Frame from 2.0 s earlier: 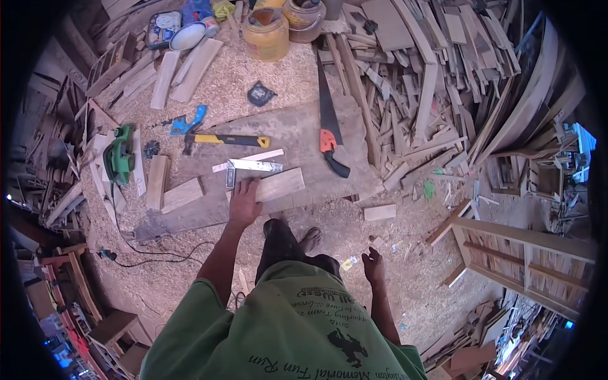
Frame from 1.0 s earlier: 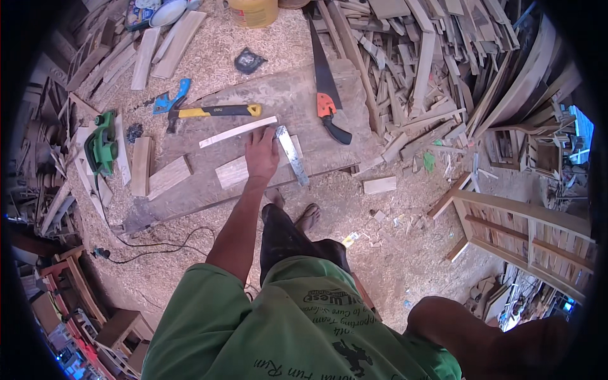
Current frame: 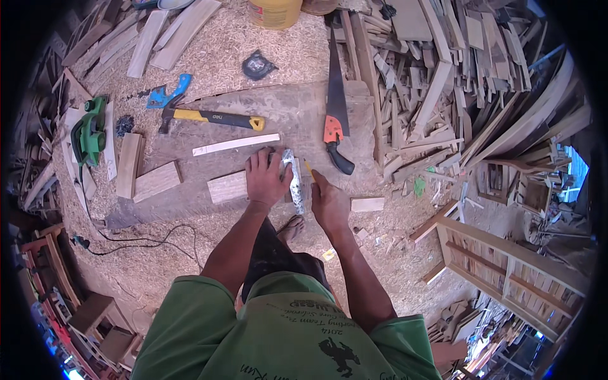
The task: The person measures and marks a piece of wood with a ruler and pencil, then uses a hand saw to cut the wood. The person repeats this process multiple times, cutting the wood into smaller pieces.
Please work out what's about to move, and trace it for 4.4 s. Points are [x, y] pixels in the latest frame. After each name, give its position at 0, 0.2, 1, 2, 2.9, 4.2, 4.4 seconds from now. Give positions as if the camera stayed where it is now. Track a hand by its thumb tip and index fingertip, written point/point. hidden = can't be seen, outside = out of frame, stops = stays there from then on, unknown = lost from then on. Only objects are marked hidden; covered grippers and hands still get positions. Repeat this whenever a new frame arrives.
longer light wooden plank: [243, 184] [241, 183] [259, 178] [260, 177] [342, 117] [324, 119] [324, 119]
metal try square: [293, 176] [294, 179] [257, 145] [208, 136] stops
yellow pencil: [309, 168] [301, 167] [480, 289] hidden hidden hidden hidden
hand saw with orange and black handle: [335, 107] [335, 107] [335, 107] [337, 107] [426, 131] [408, 150] [411, 154]
left hand: [289, 167]/[282, 149] [289, 166]/[282, 148] [237, 146]/[227, 136] [262, 194]/[267, 170] [346, 131]/[358, 111] [367, 105]/[354, 97] [367, 105]/[354, 96]
right hand: [315, 185]/[315, 173] [308, 180]/[307, 168] [469, 295]/[466, 268] [332, 167]/[341, 141] [427, 189]/[432, 175] [417, 196]/[418, 182] [421, 202]/[421, 189]

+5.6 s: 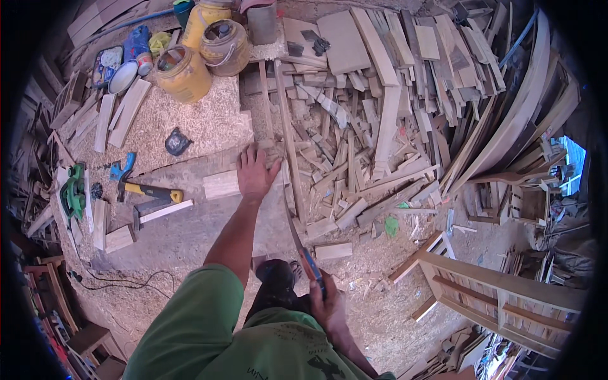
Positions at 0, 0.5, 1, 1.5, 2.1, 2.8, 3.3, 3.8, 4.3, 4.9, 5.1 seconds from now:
hand saw with orange and black handle: [297, 241] [320, 230] [305, 223] [287, 240] [313, 224] [303, 230] [298, 207] [298, 203] [300, 212] [292, 181] [289, 180]
right hand: [316, 282]/[319, 270] [331, 282]/[335, 268] [319, 268]/[322, 258] [303, 283]/[309, 267] [325, 270]/[329, 260] [318, 279]/[321, 266] [312, 246]/[315, 242] [310, 242]/[314, 236] [311, 247]/[314, 244] [303, 220]/[306, 220] [303, 220]/[307, 221]

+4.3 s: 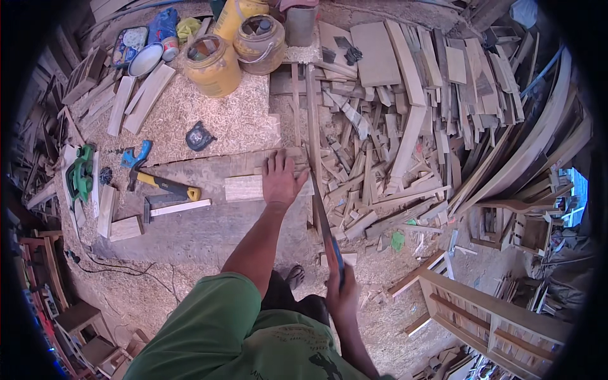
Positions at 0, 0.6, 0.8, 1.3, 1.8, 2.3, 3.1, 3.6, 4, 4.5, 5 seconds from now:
hand saw with orange and black handle: [325, 226] [321, 194] [317, 192] [317, 191] [316, 192] [316, 192] [320, 215] [319, 214] [322, 251] stops
right hand: [333, 262]/[335, 258] [328, 235]/[330, 234] [328, 234]/[330, 235] [325, 233]/[329, 232] [324, 237]/[328, 234] [325, 239]/[328, 235] [325, 254]/[329, 247] [321, 252]/[326, 245] [325, 290]/[328, 282] [322, 294]/[328, 284] [321, 286]/[327, 276]

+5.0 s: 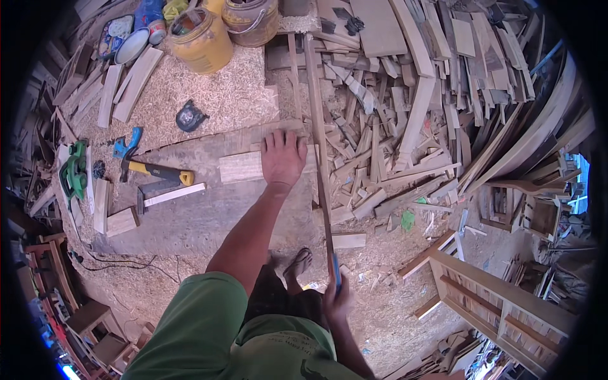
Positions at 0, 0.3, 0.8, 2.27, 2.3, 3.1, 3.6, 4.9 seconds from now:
hand saw with orange and black handle: [329, 236] [325, 213] [328, 234] [328, 218] [329, 237] [322, 180] [317, 176] [337, 219]
right hand: [329, 274]/[336, 262] [327, 263]/[335, 252] [328, 281]/[336, 270] [329, 264]/[334, 254] [330, 280]/[335, 269] [318, 222]/[326, 212] [316, 221]/[325, 211] [346, 265]/[349, 269]

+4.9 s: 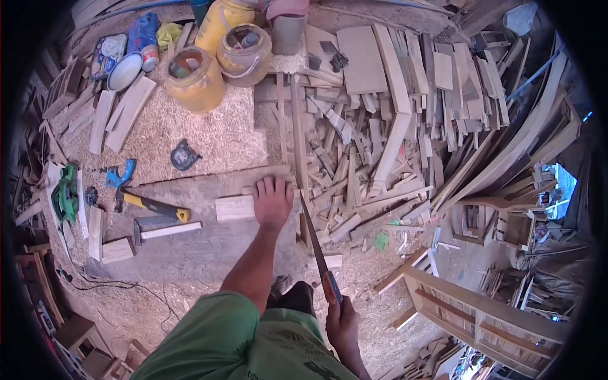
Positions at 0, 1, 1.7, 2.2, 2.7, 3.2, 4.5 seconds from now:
hand saw with orange and black handle: [319, 255] [319, 268] [309, 213] [307, 209] [310, 206] [308, 204] [318, 266]
right hand: [328, 292]/[329, 295] [316, 296]/[323, 287] [305, 244]/[312, 245] [306, 240]/[313, 238] [311, 238]/[314, 245] [313, 240]/[317, 245] [323, 302]/[325, 299]

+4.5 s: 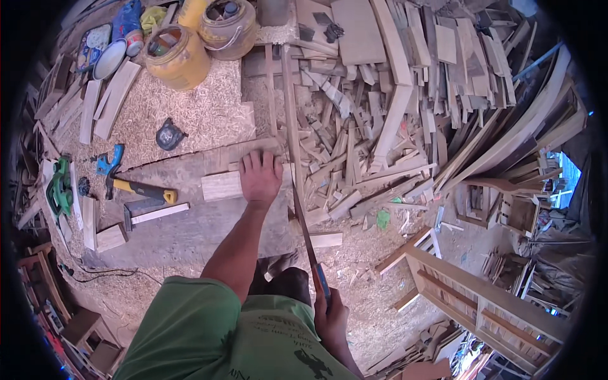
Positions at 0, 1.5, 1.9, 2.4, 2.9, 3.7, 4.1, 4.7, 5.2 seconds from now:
longer light wooden plank: [238, 183] [331, 201] [335, 196] [288, 266] [111, 352] [54, 306] [54, 306] [56, 274] [66, 278]
hand saw with orange and black handle: [310, 247] [303, 218] [297, 202] [329, 230] [243, 180] [237, 190] stops
short wooden block: [110, 237] [110, 237] [110, 237] [110, 237] [110, 237] [113, 233] [139, 237] [148, 241] [152, 239]
left hand: [278, 160]/[269, 156] [272, 157]/[264, 155] [271, 160]/[263, 158] [277, 187]/[264, 170] [203, 251]/[211, 236] [120, 235]/[115, 214] [151, 245]/[142, 217] [149, 244]/[143, 235] [149, 237]/[145, 229]
right hand: [316, 285]/[318, 282] [300, 251]/[304, 248] [295, 230]/[299, 231] [333, 262]/[337, 252] [257, 227]/[261, 203] [245, 266]/[252, 253] [204, 259]/[207, 243] [188, 240]/[173, 212] [184, 242]/[176, 218]

